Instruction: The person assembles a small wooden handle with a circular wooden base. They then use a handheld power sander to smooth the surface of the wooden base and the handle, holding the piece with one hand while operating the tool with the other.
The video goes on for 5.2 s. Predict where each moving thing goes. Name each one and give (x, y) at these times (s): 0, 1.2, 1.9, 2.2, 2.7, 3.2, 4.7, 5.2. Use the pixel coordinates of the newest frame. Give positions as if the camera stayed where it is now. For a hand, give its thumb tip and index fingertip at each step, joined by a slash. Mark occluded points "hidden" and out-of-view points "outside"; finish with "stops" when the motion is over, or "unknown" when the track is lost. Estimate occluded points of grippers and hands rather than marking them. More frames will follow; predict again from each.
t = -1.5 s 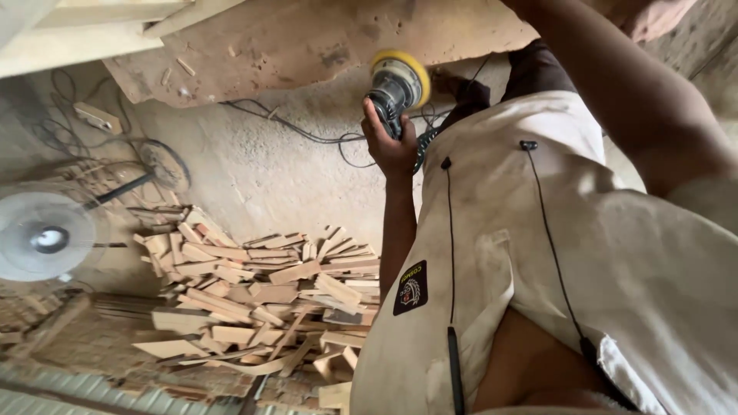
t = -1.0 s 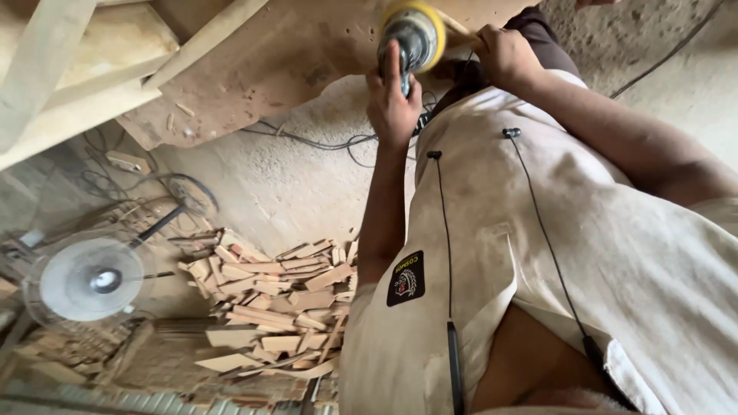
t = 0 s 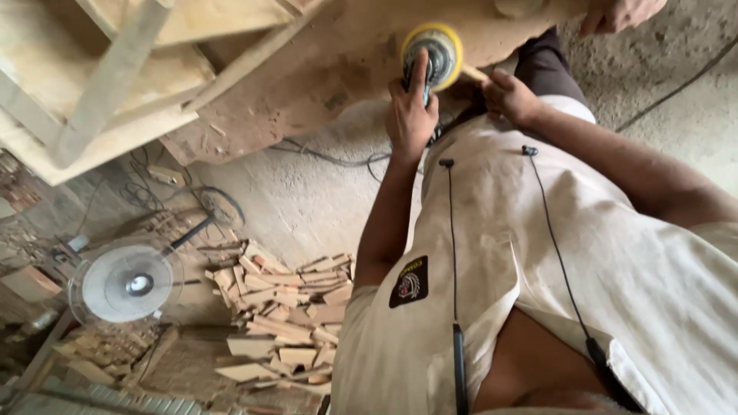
power sander with yellow pad: (431, 60) (439, 61) (438, 59) (430, 58) (438, 58) (379, 87) (392, 104) (398, 98)
small wooden dowel handle: (473, 73) (475, 76) (468, 87) (470, 78) (476, 72) (504, 83) (449, 95) (452, 97)
left hand: (434, 96)/(423, 53) (436, 98)/(430, 56) (440, 95)/(434, 48) (428, 92)/(417, 54) (437, 93)/(425, 54) (392, 116)/(337, 91) (403, 135)/(354, 88) (407, 132)/(360, 84)
right hand: (483, 82)/(484, 92) (479, 91)/(471, 95) (472, 97)/(481, 101) (478, 91)/(483, 108) (481, 89)/(479, 110) (452, 88)/(451, 78) (461, 101)/(473, 87) (474, 104)/(473, 91)

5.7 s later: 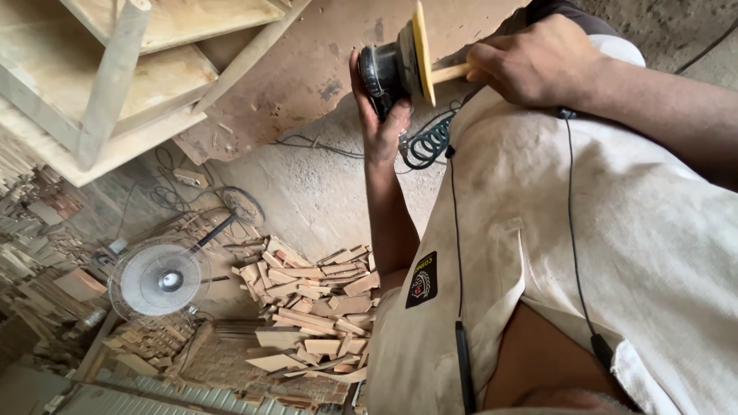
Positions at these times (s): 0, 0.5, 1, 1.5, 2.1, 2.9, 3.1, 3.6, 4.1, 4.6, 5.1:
power sander with yellow pad: (395, 66) (374, 69) (365, 62) (364, 64) (392, 60) (389, 57) (391, 56) (372, 76) (378, 80) (407, 67) (434, 35)
small wooden dowel handle: (458, 70) outside (474, 45) (447, 39) (449, 51) (445, 67) (445, 67) (472, 14) (480, 29) (465, 41) (478, 46)
left hand: (406, 103)/(352, 54) (389, 103)/(328, 57) (380, 94)/(317, 54) (384, 96)/(317, 55) (403, 94)/(350, 43) (401, 89)/(347, 43) (402, 88)/(347, 44) (394, 108)/(329, 75) (391, 106)/(336, 90) (411, 95)/(367, 71) (438, 60)/(431, 17)
right hand: (481, 74)/(482, 62) (516, 2)/(528, 17) (522, 60)/(498, 64) (457, 55)/(453, 29) (458, 58)/(473, 45) (464, 70)/(475, 61) (460, 73)/(477, 63) (481, 32)/(469, 38) (483, 43)/(478, 50) (481, 56)/(475, 70) (490, 43)/(492, 63)

